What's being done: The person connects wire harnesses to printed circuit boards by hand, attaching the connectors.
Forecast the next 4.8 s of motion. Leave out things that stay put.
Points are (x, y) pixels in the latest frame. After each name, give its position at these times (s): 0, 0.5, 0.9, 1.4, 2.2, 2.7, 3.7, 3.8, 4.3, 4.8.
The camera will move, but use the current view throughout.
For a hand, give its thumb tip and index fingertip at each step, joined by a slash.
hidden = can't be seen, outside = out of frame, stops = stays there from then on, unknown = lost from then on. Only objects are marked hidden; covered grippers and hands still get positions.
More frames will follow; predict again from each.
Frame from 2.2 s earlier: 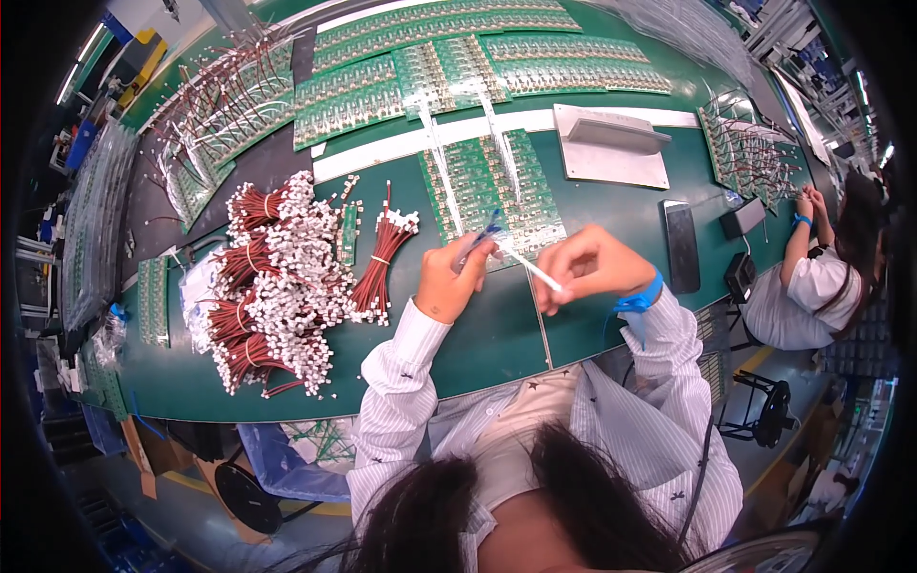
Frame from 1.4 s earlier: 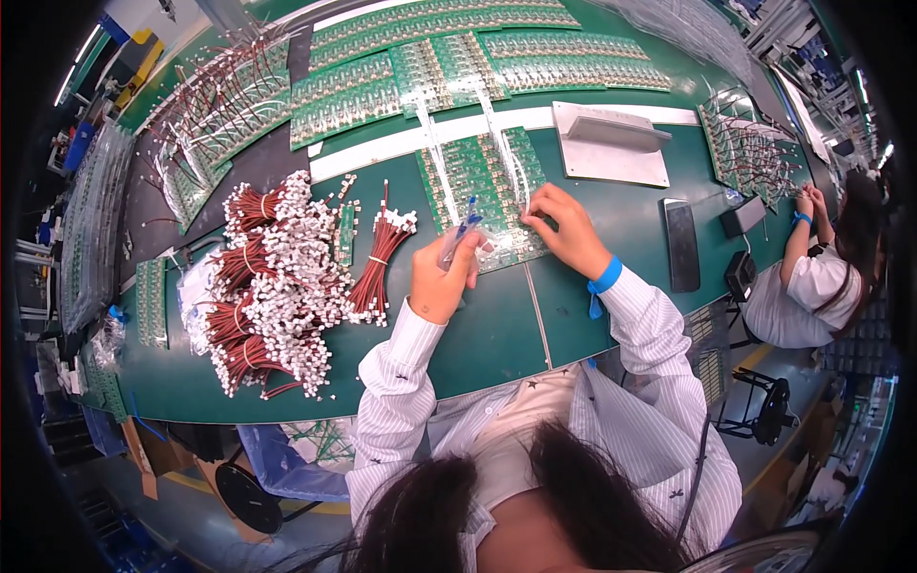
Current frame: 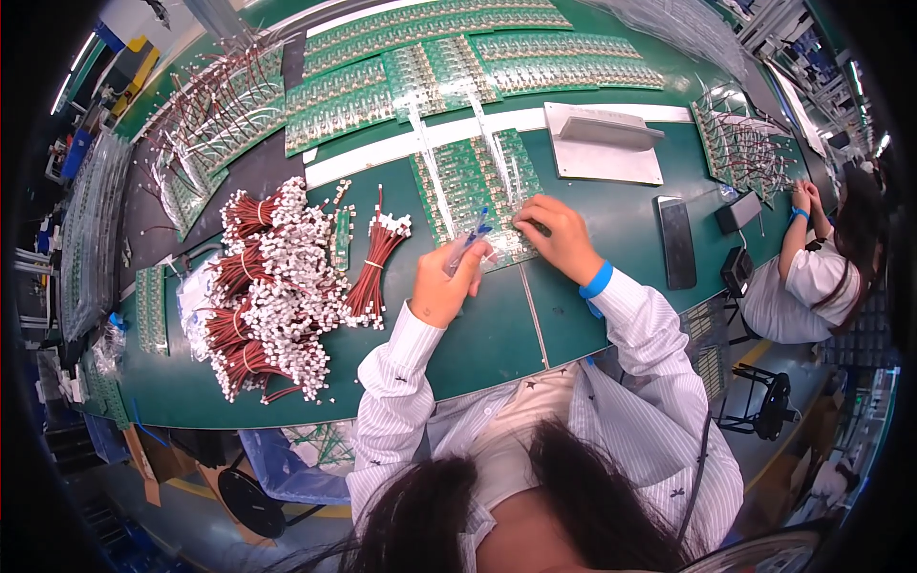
clear bag of ribbon cables: (464, 248) (489, 263) (489, 264) (489, 263) (469, 247) (475, 250) (463, 245) stops
white ribbon cable: hidden hidden hidden (494, 256) (505, 253) (513, 239) (563, 203) (555, 198) (539, 224) (541, 263)
left hand: (481, 245)/(489, 258) (501, 266)/(502, 278) (504, 267)/(499, 283) (501, 267)/(501, 280) (487, 248)/(497, 259) (490, 253)/(496, 259) (479, 242)/(492, 258) stops
right hand: (525, 225)/(528, 219) (527, 239)/(526, 229) (523, 240)/(522, 236) (524, 242)/(526, 237) (546, 261)/(537, 256) (543, 242)/(543, 230) (535, 231)/(536, 229) (533, 235)/(533, 231) (534, 239)/(531, 234) (535, 247)/(530, 235)

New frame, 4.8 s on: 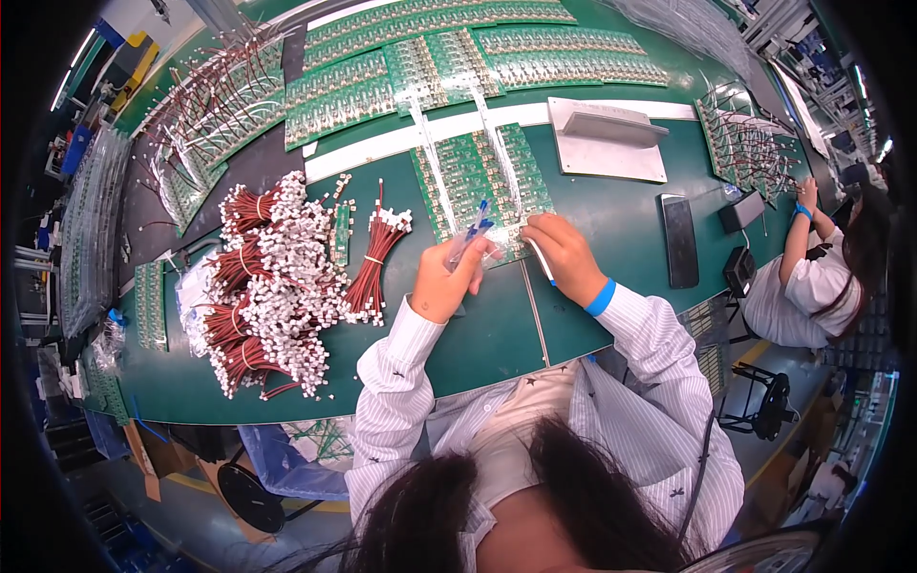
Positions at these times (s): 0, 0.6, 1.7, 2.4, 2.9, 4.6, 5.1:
clear bag of ribbon cables: (466, 241) (474, 246) (492, 259) (489, 255) (497, 263) (465, 246) (465, 244)
white ribbon cable: (542, 259) (541, 250) (515, 187) (515, 187) (515, 187) hidden hidden
white ribbon cable: hidden hidden hidden hidden (523, 251) (539, 237) (549, 220)
left hand: (483, 241)/(494, 255) (491, 248)/(499, 262) (506, 263)/(507, 278) (504, 260)/(508, 275) (510, 270)/(511, 282) (482, 239)/(494, 259) (483, 239)/(494, 260)
right hand: (536, 243)/(531, 231) (531, 241)/(528, 230) (538, 227)/(536, 221) (556, 232)/(553, 226) (561, 242)/(554, 236) (539, 256)/(542, 249) (540, 254)/(542, 250)

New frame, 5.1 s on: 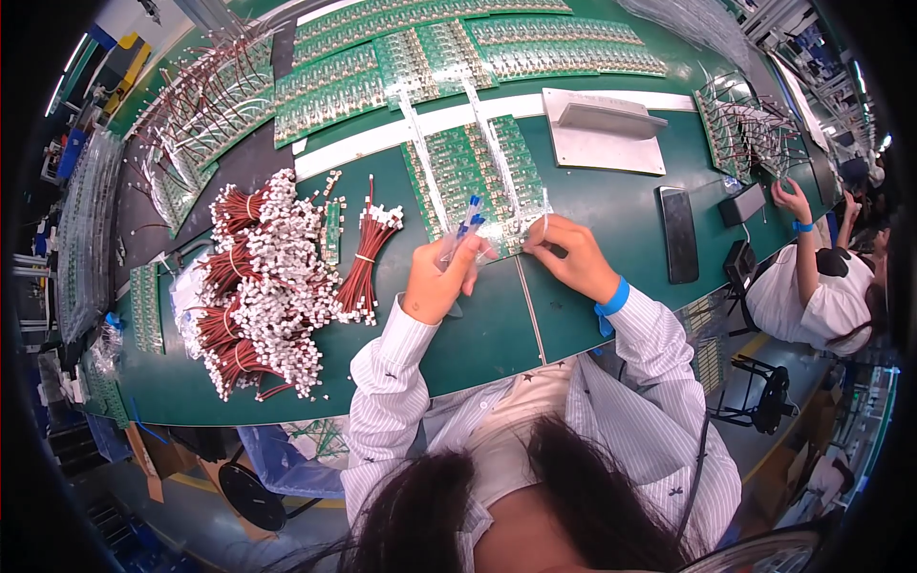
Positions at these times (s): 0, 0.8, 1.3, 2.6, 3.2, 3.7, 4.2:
green circuit board panel: (476, 185) (476, 185) (476, 185) (476, 187) (477, 192) (497, 207) (507, 211)
clear bag of ribbon cables: (457, 241) (458, 241) hidden (392, 234) (421, 220) (393, 203) (414, 187)
white ribbon cable: (545, 215) (537, 239) (533, 232) (523, 231) (516, 202) hidden hidden
right hand: (535, 249)/(538, 245) (535, 251)/(533, 243) (532, 251)/(536, 244) (531, 252)/(532, 242) (575, 223)/(564, 210) (618, 233)/(606, 222) (587, 287)/(571, 263)

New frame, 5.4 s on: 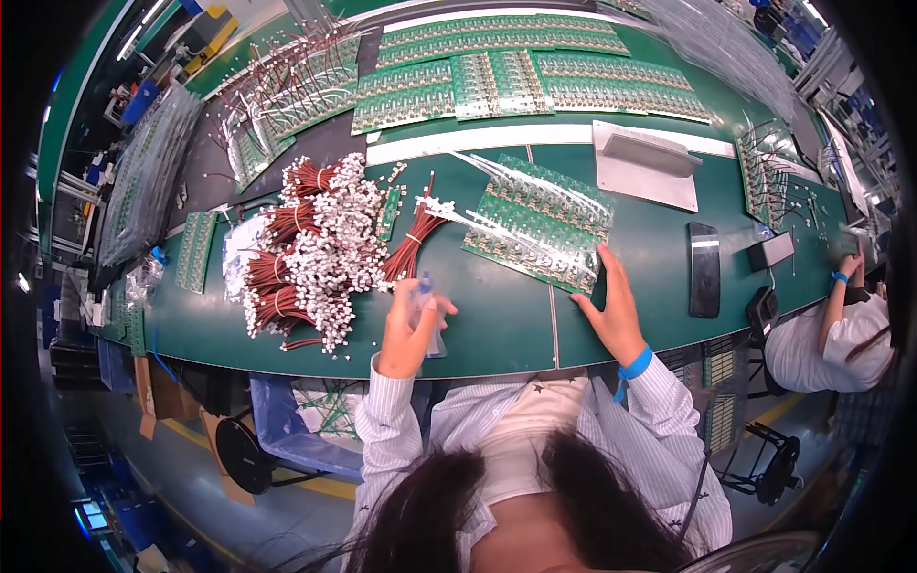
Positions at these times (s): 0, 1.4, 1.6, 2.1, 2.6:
clear bag of ribbon cables: (426, 311) (429, 321) (429, 321) (432, 277) (418, 211)
bundle of red wire harnesses: (413, 239) (329, 250) (390, 339) (417, 315) (419, 236)
left hand: (429, 301)/(434, 287) (339, 261)/(348, 254) (390, 344)/(400, 333) (410, 312)/(403, 286) (414, 235)/(408, 221)
right hand: (579, 298)/(605, 248) (584, 288)/(592, 236) (585, 287)/(597, 229) (596, 274)/(603, 217) (590, 263)/(594, 209)

